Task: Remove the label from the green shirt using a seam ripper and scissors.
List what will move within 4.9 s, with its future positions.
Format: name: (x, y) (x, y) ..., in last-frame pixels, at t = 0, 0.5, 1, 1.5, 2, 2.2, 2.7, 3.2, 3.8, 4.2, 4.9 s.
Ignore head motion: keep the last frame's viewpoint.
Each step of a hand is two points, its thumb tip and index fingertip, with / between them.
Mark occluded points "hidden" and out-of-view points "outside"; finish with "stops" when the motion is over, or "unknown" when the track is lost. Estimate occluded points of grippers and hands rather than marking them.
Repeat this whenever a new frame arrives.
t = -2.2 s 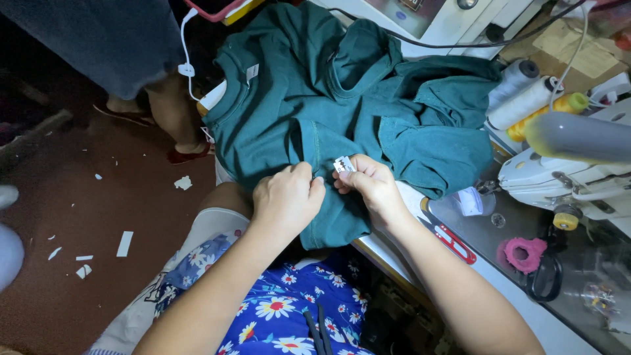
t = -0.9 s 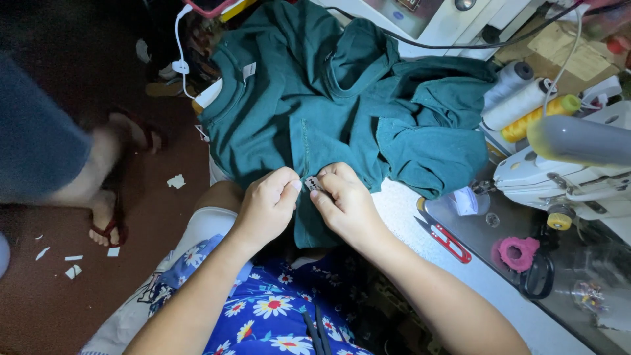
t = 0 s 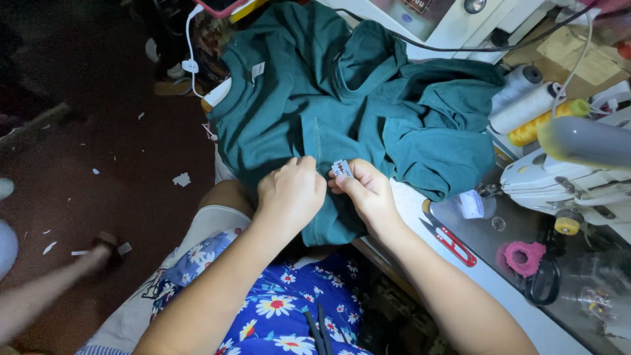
razor blade: (341, 170) (328, 177) (322, 176) (322, 178) (322, 178) (327, 175) (331, 173) (334, 170) (330, 173) (326, 172) (318, 178)
left hand: (314, 174)/(309, 179) (304, 173)/(305, 179) (304, 173)/(306, 180) (304, 175)/(306, 183) (303, 175)/(306, 184) (303, 175)/(307, 183) (303, 176)/(307, 182) (307, 182)/(310, 185) (307, 186)/(313, 188) (303, 178)/(305, 182) (299, 178)/(303, 186)
right hand: (339, 176)/(333, 179) (328, 181)/(335, 192) (323, 182)/(333, 193) (320, 183)/(331, 194) (323, 183)/(335, 193) (329, 180)/(338, 190) (329, 180)/(344, 190) (331, 177)/(340, 188) (325, 180)/(336, 193) (323, 180)/(329, 192) (318, 185)/(332, 194)

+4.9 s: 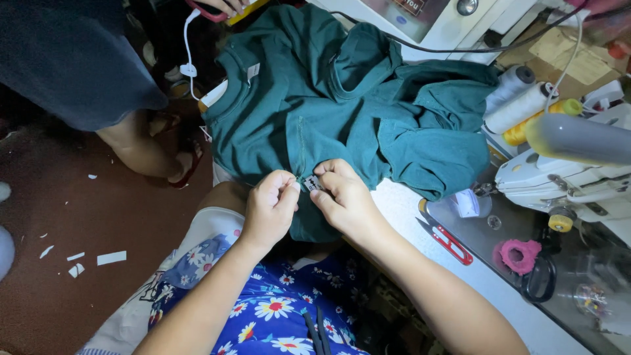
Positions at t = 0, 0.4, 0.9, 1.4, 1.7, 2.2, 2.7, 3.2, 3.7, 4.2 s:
razor blade: (312, 184) (311, 187) (310, 187) (309, 188) (311, 186) (309, 188) (315, 182) (328, 176) (315, 183) (314, 184)
right hand: (312, 192)/(325, 201) (311, 193)/(322, 202) (310, 195)/(322, 203) (309, 194)/(319, 202) (312, 194)/(324, 203) (309, 195)/(321, 204) (315, 191)/(327, 199) (324, 180)/(333, 196) (315, 189)/(330, 204) (313, 190)/(327, 204)

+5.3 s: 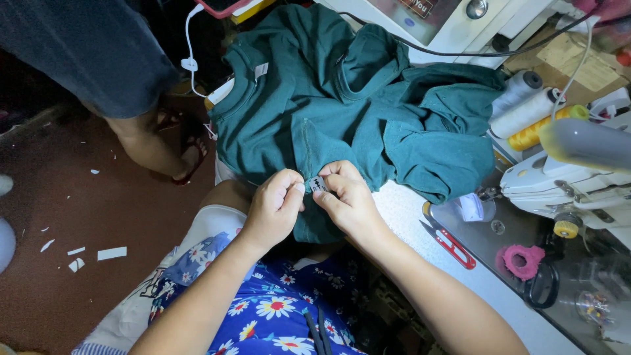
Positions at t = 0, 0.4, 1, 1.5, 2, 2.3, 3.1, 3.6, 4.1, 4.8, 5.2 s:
razor blade: (317, 184) (317, 185) (318, 185) (319, 185) (322, 185) (320, 187) (318, 187) (334, 181) (340, 188) (345, 181) (338, 182)
left hand: (298, 183)/(303, 194) (299, 184)/(305, 194) (300, 186)/(305, 197) (300, 187)/(305, 199) (298, 186)/(303, 199) (299, 186)/(304, 196) (300, 186)/(306, 194) (300, 186)/(303, 194) (315, 184)/(317, 193) (311, 177)/(313, 186) (312, 177)/(309, 184)
right hand: (317, 191)/(328, 203) (317, 192)/(329, 204) (317, 192)/(331, 204) (318, 193)/(331, 203) (321, 191)/(335, 204) (319, 192)/(332, 206) (317, 195)/(332, 208) (329, 190)/(338, 202) (338, 192)/(349, 211) (340, 187)/(347, 206) (334, 188)/(343, 205)

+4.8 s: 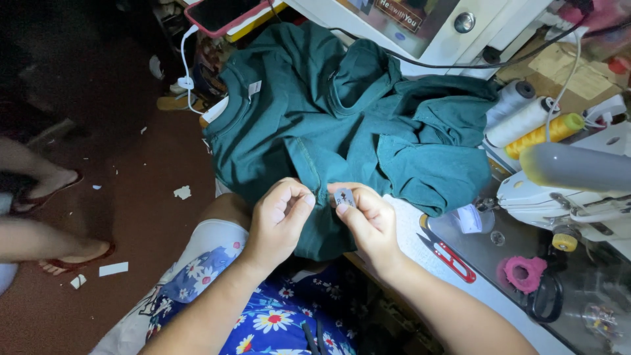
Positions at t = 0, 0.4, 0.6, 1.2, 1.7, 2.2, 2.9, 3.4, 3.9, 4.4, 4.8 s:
razor blade: (344, 198) (337, 199) (333, 198) (328, 206) (327, 205) (325, 208) (327, 206) (324, 206) (324, 205) (336, 190) (326, 198)
left hand: (309, 195)/(311, 205) (311, 195)/(307, 202) (307, 198)/(306, 205) (308, 204)/(310, 212) (309, 205)/(311, 215) (307, 205)/(309, 215) (304, 203)/(304, 213) (306, 204)/(307, 214) (307, 204)/(309, 214) (305, 199)/(310, 195) (301, 210)/(312, 186)
right hand: (339, 205)/(347, 223) (333, 206)/(342, 222) (332, 206)/(343, 223) (328, 210)/(341, 226) (326, 211)/(337, 223) (325, 212)/(334, 223) (327, 211)/(338, 225) (324, 211)/(340, 225) (322, 211)/(335, 224) (330, 201)/(336, 214) (324, 206)/(334, 218)

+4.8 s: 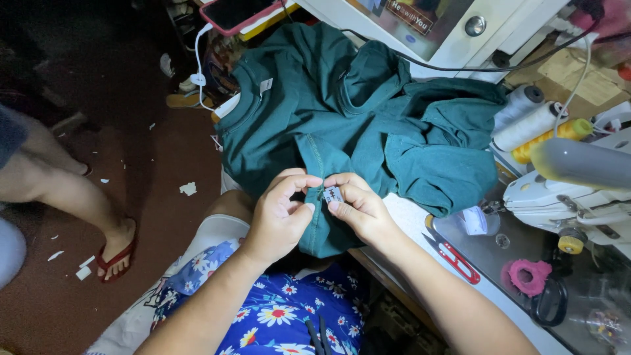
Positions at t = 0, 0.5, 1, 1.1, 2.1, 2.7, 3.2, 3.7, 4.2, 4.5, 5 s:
razor blade: (332, 194) (329, 196) (343, 181) (342, 182) (340, 190) (342, 190) (329, 202) (332, 197) (329, 201) (321, 206) (326, 210)
left hand: (307, 205)/(318, 182) (310, 209)/(321, 180) (272, 187)/(245, 153) (252, 196)/(223, 167) (321, 216)/(302, 203) (296, 189)/(291, 198) (288, 206)/(284, 218) (311, 208)/(304, 199) (291, 197)/(291, 208) (302, 208)/(299, 221) (293, 211)/(294, 221)
right hand: (329, 202)/(340, 215) (326, 204)/(336, 214) (337, 188)/(335, 201) (337, 189)/(335, 201) (334, 196)/(337, 210) (335, 197)/(337, 210) (325, 210)/(335, 221) (328, 202)/(339, 219) (325, 206)/(337, 221) (319, 213)/(331, 226) (326, 216)/(337, 227)

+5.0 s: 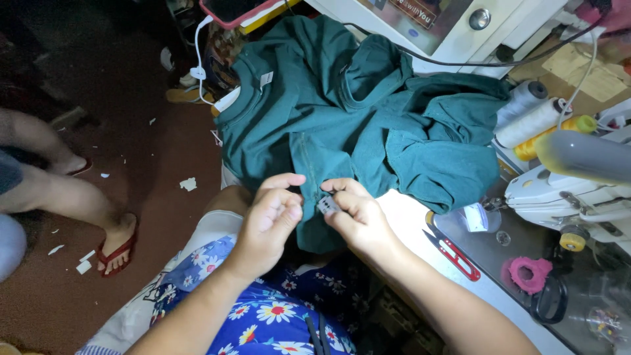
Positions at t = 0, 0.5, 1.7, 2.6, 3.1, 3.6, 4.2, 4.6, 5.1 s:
razor blade: (327, 205) (338, 192) (335, 196) (331, 196) (329, 197) (330, 196) (331, 197) (327, 200) (378, 183)
left hand: (295, 205)/(295, 215) (225, 240)/(201, 223) (309, 198)/(295, 197) (288, 197)/(291, 199) (295, 203)/(295, 207) (298, 207)/(301, 200) (300, 202)/(303, 193) (303, 207)/(308, 187) (297, 204)/(303, 182)
right hand: (327, 211)/(338, 221) (335, 199)/(344, 213) (331, 202)/(343, 217) (328, 202)/(340, 218) (325, 201)/(338, 216) (326, 201)/(340, 213) (326, 201)/(341, 213) (325, 203)/(337, 215) (333, 202)/(346, 207)

